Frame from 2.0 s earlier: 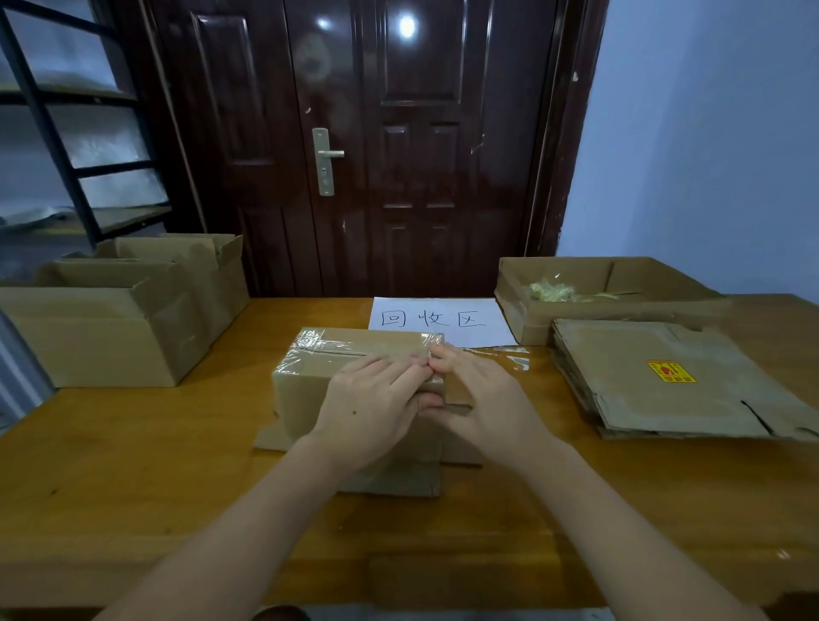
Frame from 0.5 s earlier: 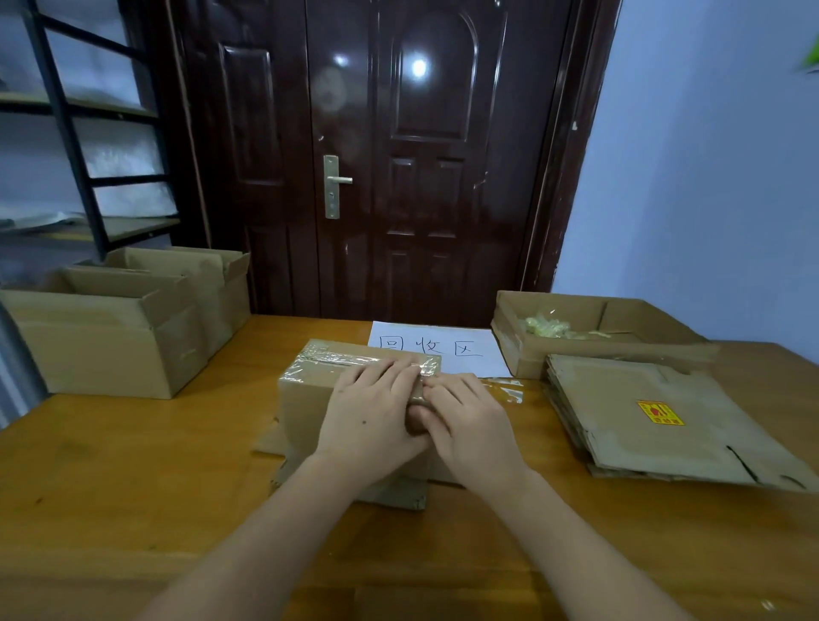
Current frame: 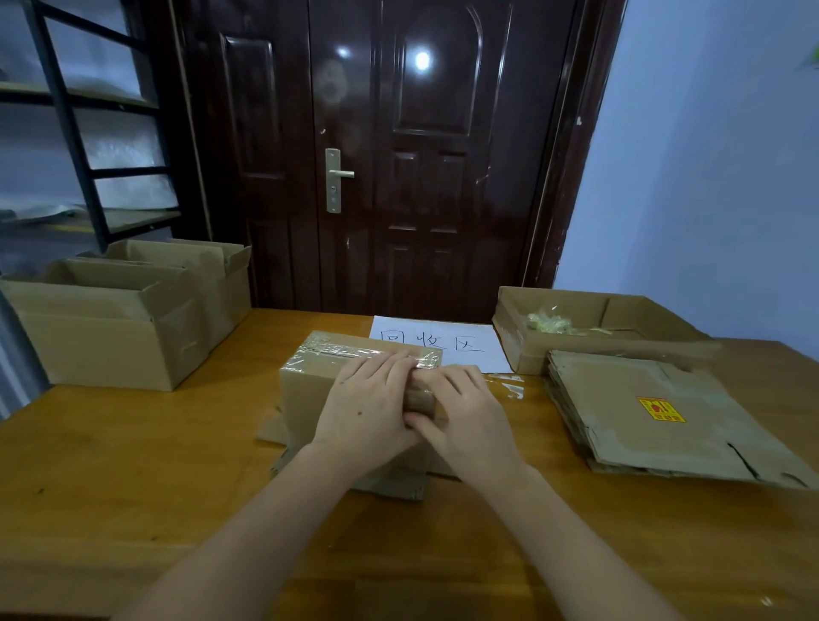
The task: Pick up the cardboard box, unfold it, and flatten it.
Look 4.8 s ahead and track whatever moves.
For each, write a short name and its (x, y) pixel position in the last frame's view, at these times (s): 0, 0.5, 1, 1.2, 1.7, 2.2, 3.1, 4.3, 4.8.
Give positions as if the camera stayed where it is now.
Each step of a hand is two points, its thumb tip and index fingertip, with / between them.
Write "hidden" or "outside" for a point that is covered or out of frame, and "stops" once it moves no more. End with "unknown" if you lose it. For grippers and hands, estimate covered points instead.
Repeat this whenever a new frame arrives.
left hand: (422, 411)/(409, 368) (429, 416)/(405, 372) (422, 413)/(405, 370) (427, 416)/(404, 370) (415, 403)/(405, 359) (422, 403)/(400, 368) (395, 412)/(386, 360) (381, 416)/(374, 359) (382, 417)/(374, 361)
right hand: (409, 411)/(416, 382) (422, 385)/(418, 375) (408, 389)/(407, 378) (418, 381)/(415, 380) (399, 396)/(405, 366) (405, 388)/(403, 367) (392, 406)/(382, 371) (369, 371)/(377, 371) (380, 374)/(380, 375)

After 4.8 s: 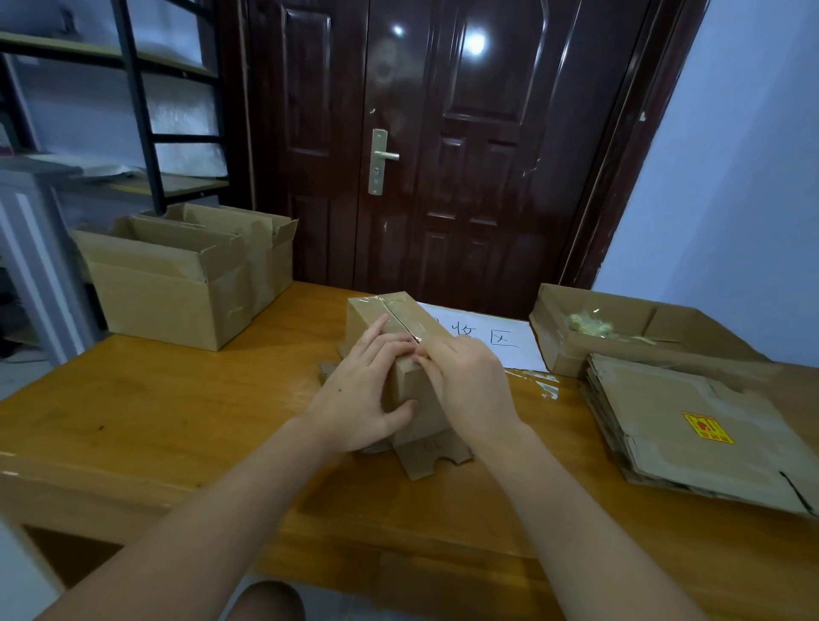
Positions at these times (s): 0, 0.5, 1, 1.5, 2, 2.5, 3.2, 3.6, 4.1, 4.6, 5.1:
left hand: (419, 400)/(416, 344) (434, 390)/(413, 341) (439, 394)/(412, 346) (432, 402)/(414, 347) (422, 403)/(398, 338) (419, 409)/(396, 339) (410, 401)/(392, 337) (409, 406)/(393, 338) (421, 408)/(394, 339) stops
right hand: (422, 357)/(422, 358) (421, 371)/(411, 339) (437, 372)/(425, 364) (440, 356)/(436, 358) (417, 372)/(405, 360) (413, 383)/(411, 369) (378, 384)/(391, 391) (379, 387)/(385, 396) (410, 384)/(417, 392) (391, 383)/(407, 359) (403, 372)/(386, 364)

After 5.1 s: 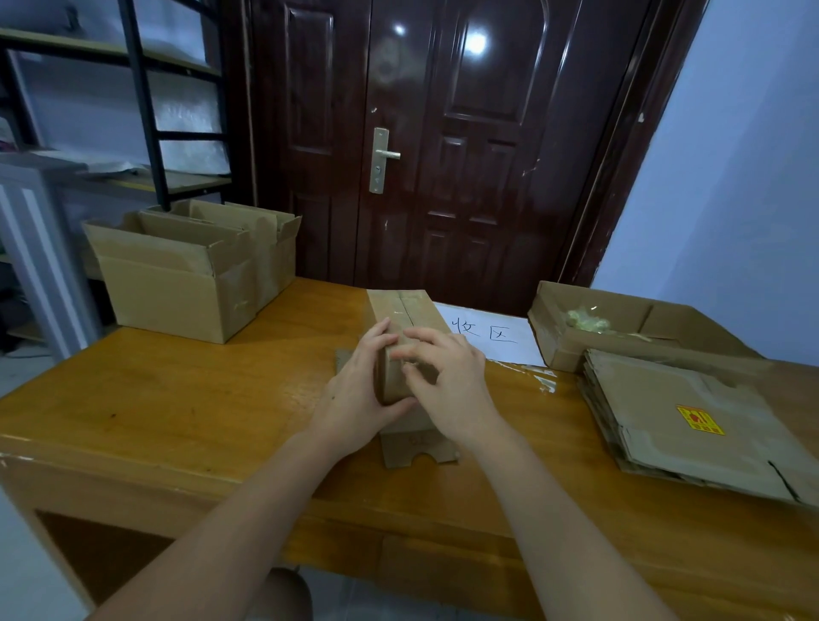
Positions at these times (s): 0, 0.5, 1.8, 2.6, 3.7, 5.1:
small taped cardboard box: (409, 365) (411, 365) (413, 365) (413, 367) (436, 376) (443, 382)
left hand: (422, 396)/(397, 329) (424, 397)/(398, 331) (430, 397)/(401, 332) (435, 391)/(398, 330) (432, 409)/(374, 317) (417, 407)/(386, 317)
right hand: (406, 362)/(390, 354) (399, 370)/(414, 373) (407, 371)/(412, 358) (425, 355)/(415, 354) (375, 343)/(376, 343) (389, 337)/(385, 347)

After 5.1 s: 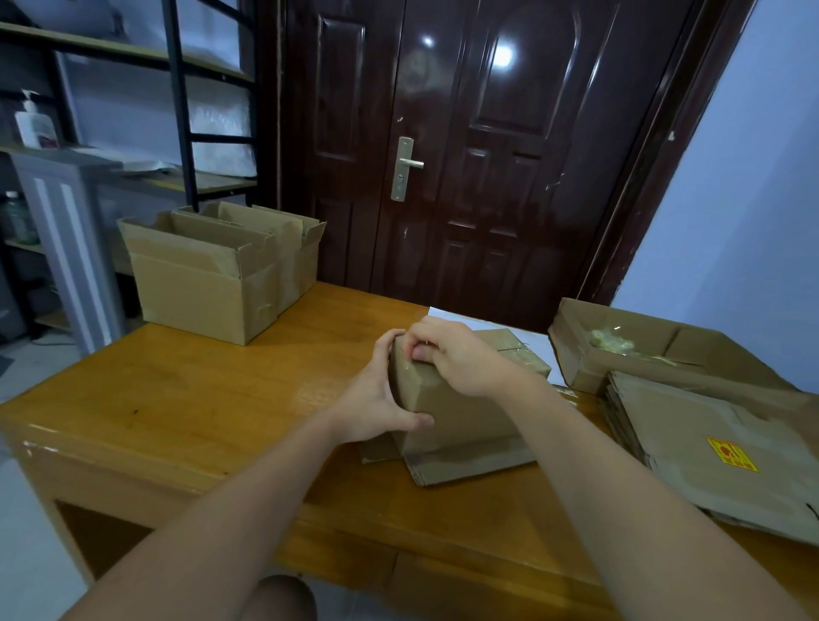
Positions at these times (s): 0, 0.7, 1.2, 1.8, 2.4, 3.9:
left hand: (437, 422)/(410, 329) (439, 423)/(410, 327) (439, 419)/(411, 325) (435, 421)/(413, 328) (440, 416)/(410, 323) (456, 395)/(429, 334)
right hand: (413, 349)/(409, 360) (410, 353)/(411, 360) (421, 357)/(407, 313) (437, 355)/(430, 373) (420, 368)/(397, 349) (443, 361)/(432, 374)

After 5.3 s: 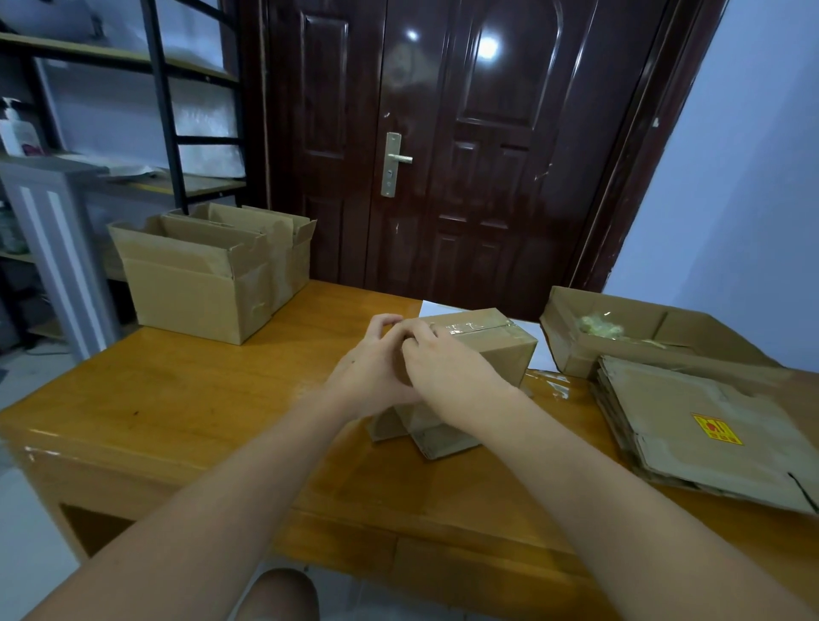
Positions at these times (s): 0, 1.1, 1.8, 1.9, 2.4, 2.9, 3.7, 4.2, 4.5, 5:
right hand: (425, 374)/(404, 347) (440, 365)/(443, 341) (437, 368)/(448, 349) (439, 368)/(443, 370) (444, 369)/(456, 344) (447, 358)/(451, 341) (436, 328)/(435, 333) (416, 326)/(428, 306) (426, 344)/(411, 316) (442, 330)/(436, 321)

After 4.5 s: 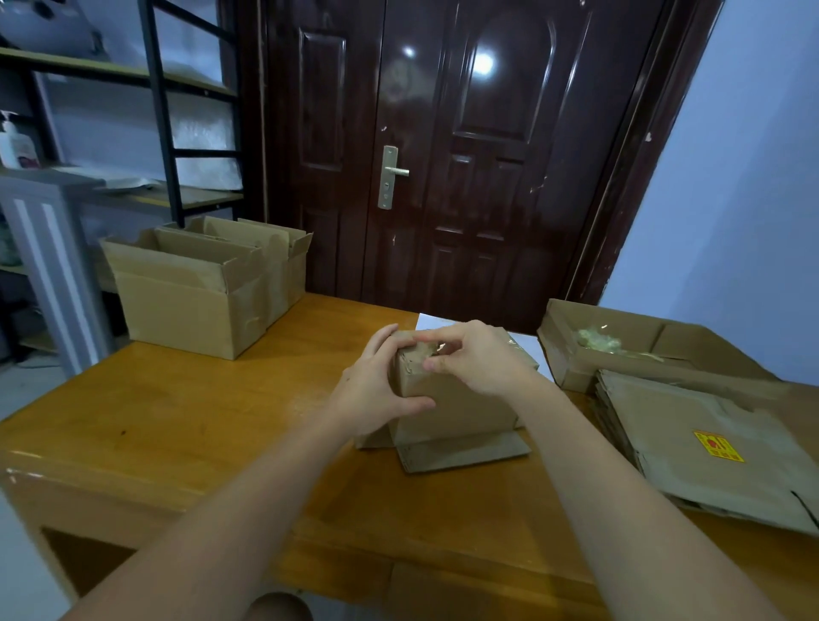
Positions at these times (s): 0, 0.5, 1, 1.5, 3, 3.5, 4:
right hand: (422, 361)/(407, 334) (438, 347)/(432, 338) (426, 348)/(401, 343) (425, 357)/(400, 341) (465, 327)/(450, 318) (438, 337)/(442, 351) (458, 338)/(458, 338)

